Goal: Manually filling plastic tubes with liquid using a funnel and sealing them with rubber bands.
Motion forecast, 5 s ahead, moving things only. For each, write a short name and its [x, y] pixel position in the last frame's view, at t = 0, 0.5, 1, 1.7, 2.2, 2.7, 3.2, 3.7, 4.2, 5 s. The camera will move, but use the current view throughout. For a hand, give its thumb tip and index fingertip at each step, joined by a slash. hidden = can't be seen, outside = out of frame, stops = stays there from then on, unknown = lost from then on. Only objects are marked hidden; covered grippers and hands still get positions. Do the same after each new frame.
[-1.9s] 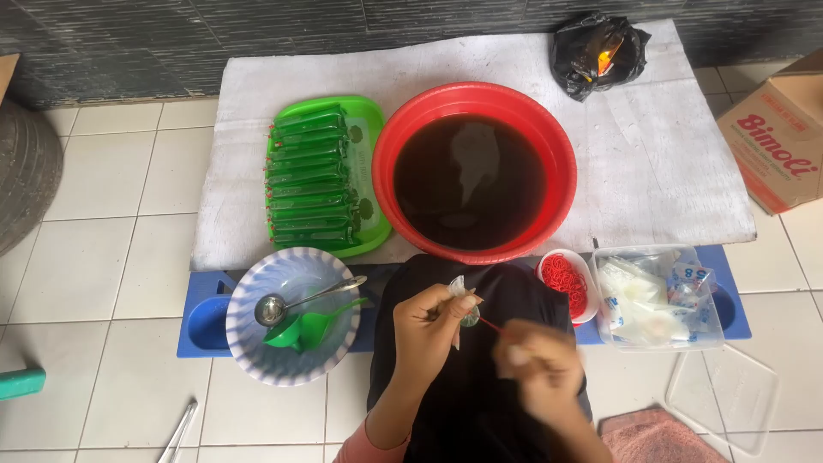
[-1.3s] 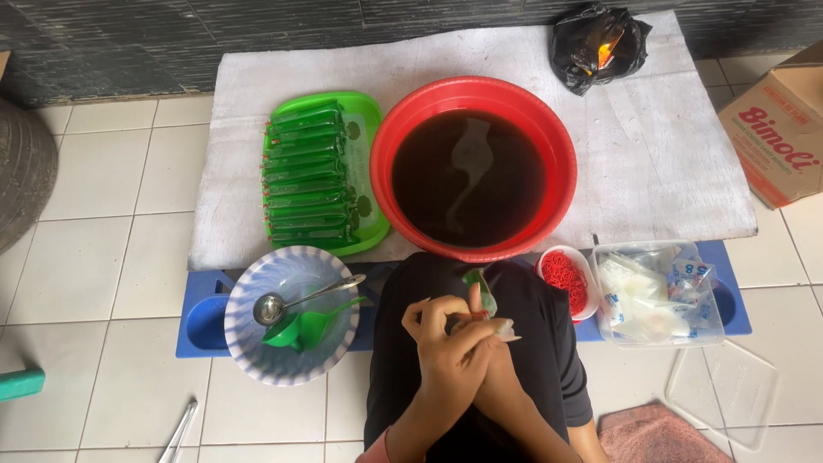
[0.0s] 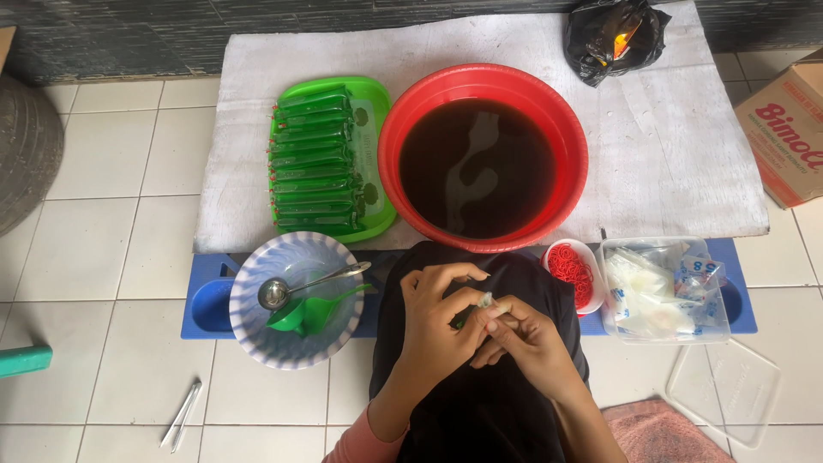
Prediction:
filled green plastic tube: [478, 306] [461, 307] [443, 318] [422, 298] [422, 298] [408, 294] [430, 299] [415, 288] [416, 292] [418, 303]
left hand: [489, 299]/[486, 310] [460, 343]/[475, 297] [419, 347]/[448, 319] [420, 304]/[426, 294] [427, 304]/[425, 289] [426, 291]/[427, 281] [428, 307]/[436, 303] [424, 284]/[434, 272] [432, 284]/[427, 265] [431, 297]/[437, 314]
right hand: [487, 323]/[484, 322] [471, 332]/[481, 337] [437, 340]/[452, 341] [427, 305]/[429, 301] [429, 299]/[421, 298] [421, 287]/[417, 258] [464, 278]/[486, 257] [446, 280]/[462, 260] [445, 271]/[458, 269] [474, 279]/[450, 270]

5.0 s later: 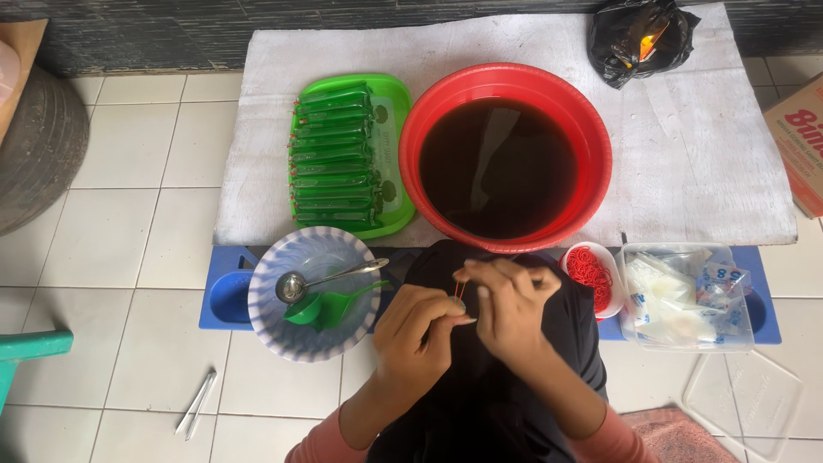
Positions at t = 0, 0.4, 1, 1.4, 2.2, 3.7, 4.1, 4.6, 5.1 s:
filled green plastic tube: [437, 303] [438, 309] [441, 303] [437, 301] [441, 309] [444, 294] [451, 290] [438, 290] [391, 274]
red rubber band: [459, 289] [448, 323] [447, 291] [440, 293] hidden hidden hidden [441, 288] [340, 266]
left hand: [452, 298]/[458, 315] [434, 295]/[431, 300] [426, 298]/[435, 311] [433, 300]/[426, 285] [431, 304]/[428, 292] [431, 291]/[438, 284] [444, 293]/[440, 289] [429, 290]/[417, 286] [323, 269]/[313, 272]
right hand: [494, 281]/[469, 271] [484, 338]/[462, 352] [473, 271]/[451, 245] [449, 303]/[483, 227] [453, 314]/[439, 280] [459, 295]/[476, 224] [465, 294]/[464, 254] [460, 301]/[447, 257] [429, 298]/[419, 280]

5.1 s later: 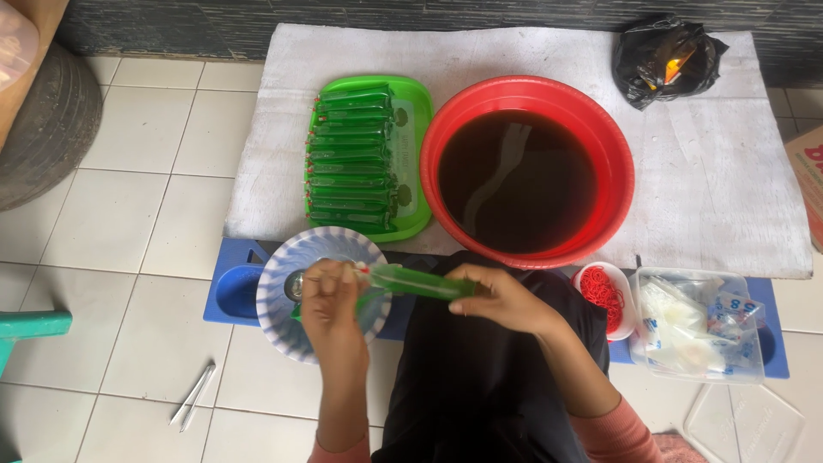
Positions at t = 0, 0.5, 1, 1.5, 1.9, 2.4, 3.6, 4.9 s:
filled green plastic tube: [419, 283] [352, 168] [343, 143] [338, 137] hidden hidden hidden hidden
clear plastic tube bag: hidden hidden hidden hidden hidden hidden [500, 287] [394, 385]
left hand: [350, 273]/[340, 275] [309, 180]/[315, 171] [323, 163]/[313, 143] [366, 160]/[354, 137] [577, 216]/[596, 184] [661, 305]/[653, 303] [506, 227]/[522, 218] [398, 337]/[392, 330]
right hand: [451, 309]/[442, 290] [394, 183]/[394, 159] [368, 160]/[373, 140] [377, 155]/[389, 122] [590, 210]/[610, 187] [665, 317]/[680, 323] [496, 305]/[494, 301] [376, 307]/[375, 292]

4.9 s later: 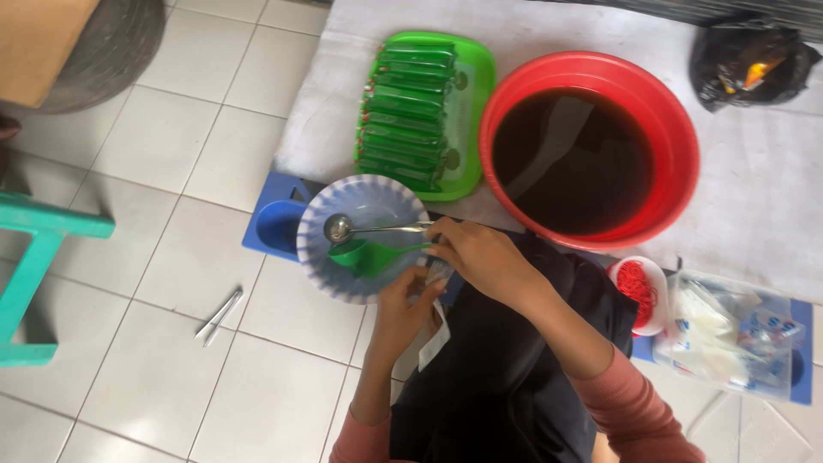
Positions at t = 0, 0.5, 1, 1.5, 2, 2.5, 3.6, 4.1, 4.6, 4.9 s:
clear plastic tube bag: [435, 328] [368, 282] [368, 265] [363, 259] [362, 267] [367, 274] hidden hidden [529, 204] [539, 204]
green funnel: [347, 253] [347, 253] [354, 257] [363, 216] [359, 240] [346, 251] [502, 180] [505, 177] [535, 177] [547, 174]
green plastic ladle: [381, 257] [381, 257] [381, 257] [381, 257] [381, 257] [381, 257] [589, 162] [561, 175] [595, 146] [601, 146]
left hand: [446, 283]/[439, 278] [363, 281]/[377, 283] [357, 265]/[371, 257] [357, 258]/[369, 254] [370, 256]/[374, 255] [360, 269]/[330, 258] [508, 202]/[477, 166] [497, 200]/[462, 156] [520, 201]/[500, 147] [533, 198]/[513, 143]
right hand: [432, 250]/[432, 237] [364, 252]/[362, 249] [371, 254]/[369, 252] [381, 207]/[380, 206] [368, 228]/[366, 229] [403, 257]/[404, 244] [629, 170]/[624, 171] [597, 188]/[598, 186] [642, 155]/[643, 154] [653, 143]/[656, 146]

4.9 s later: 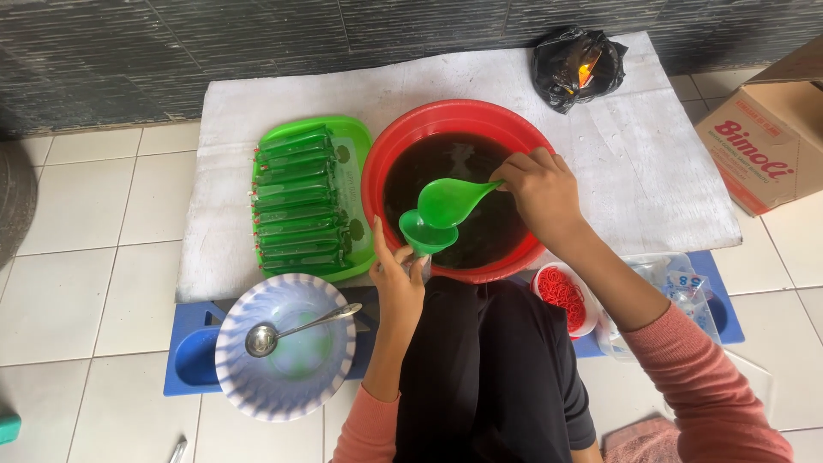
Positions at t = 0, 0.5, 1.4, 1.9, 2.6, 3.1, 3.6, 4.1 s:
clear plastic tube bag: [424, 266] [427, 267] [432, 245] [436, 231] [431, 220] [446, 222] [442, 230] [438, 226]
green funnel: [428, 231] [425, 231] [433, 169] [443, 172] [427, 162] [446, 174] stops
green plastic ladle: [451, 202] [433, 226] [492, 187] [478, 206] [471, 205] [508, 129] [474, 124] [448, 104]
left hand: [419, 261]/[379, 221] [421, 253]/[371, 217] [442, 186]/[368, 132] [444, 205]/[394, 144] [432, 195]/[383, 146] [448, 203]/[408, 147] [450, 204]/[414, 151] [447, 203]/[407, 149]
right hand: [499, 181]/[502, 183] [491, 178]/[492, 182] [529, 184]/[529, 186] [500, 203]/[502, 206] [512, 214]/[512, 209] [568, 137]/[571, 134] [560, 106]/[558, 104] [543, 84]/[557, 104]

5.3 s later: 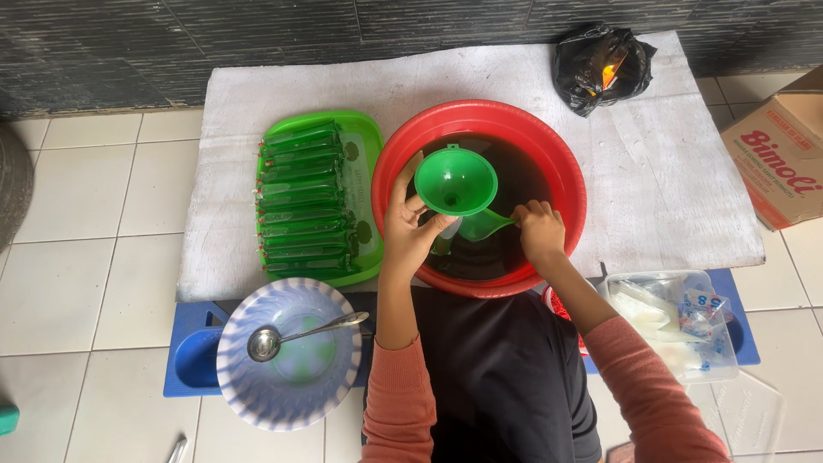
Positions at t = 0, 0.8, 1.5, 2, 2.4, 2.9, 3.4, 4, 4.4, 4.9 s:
green plastic ladle: [485, 225] [485, 223] [528, 138] [509, 142] [482, 160] [524, 153] [498, 206] [498, 197] [524, 143] [497, 152]
right hand: [519, 223]/[519, 221] [521, 221]/[522, 219] [600, 133]/[594, 128] [597, 116]/[596, 111] [567, 118]/[568, 140] [578, 150]/[581, 149] [527, 220]/[530, 211] [530, 202]/[530, 199] [584, 147]/[587, 151] [590, 148]/[571, 146]

